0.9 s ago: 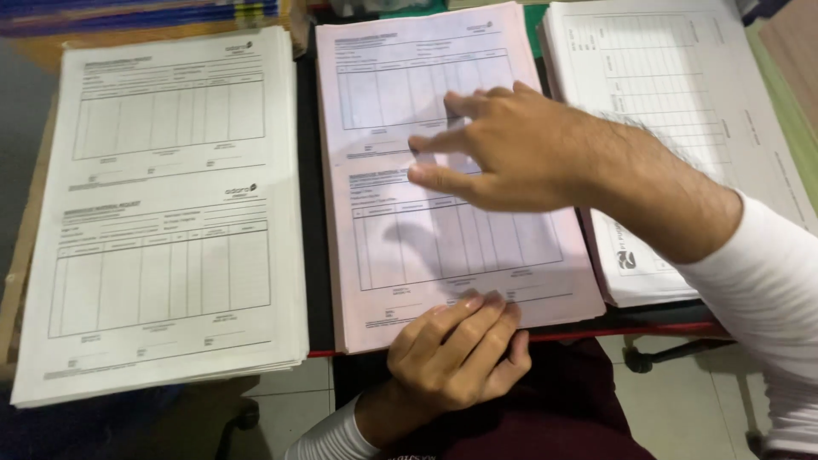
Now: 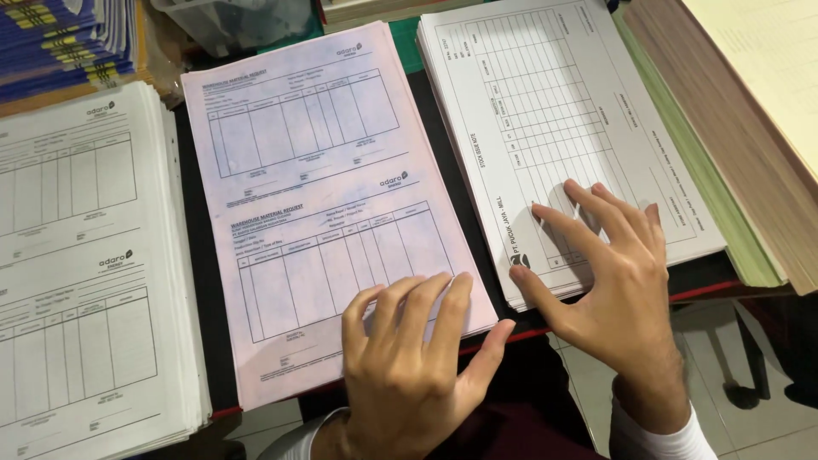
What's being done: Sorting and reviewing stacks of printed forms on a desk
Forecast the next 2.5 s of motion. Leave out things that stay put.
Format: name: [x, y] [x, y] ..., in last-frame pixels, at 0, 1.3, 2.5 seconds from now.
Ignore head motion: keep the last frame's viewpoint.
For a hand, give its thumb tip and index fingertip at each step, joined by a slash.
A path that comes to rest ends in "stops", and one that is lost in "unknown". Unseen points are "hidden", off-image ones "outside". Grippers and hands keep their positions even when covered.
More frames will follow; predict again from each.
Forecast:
white printed form with table and black logo: [566, 143] [556, 124] [148, 285]
left hand: [508, 308]/[464, 282] [501, 319]/[462, 286] [134, 374]/[179, 356]
right hand: [511, 272]/[534, 211] [669, 226]/[643, 214] unknown

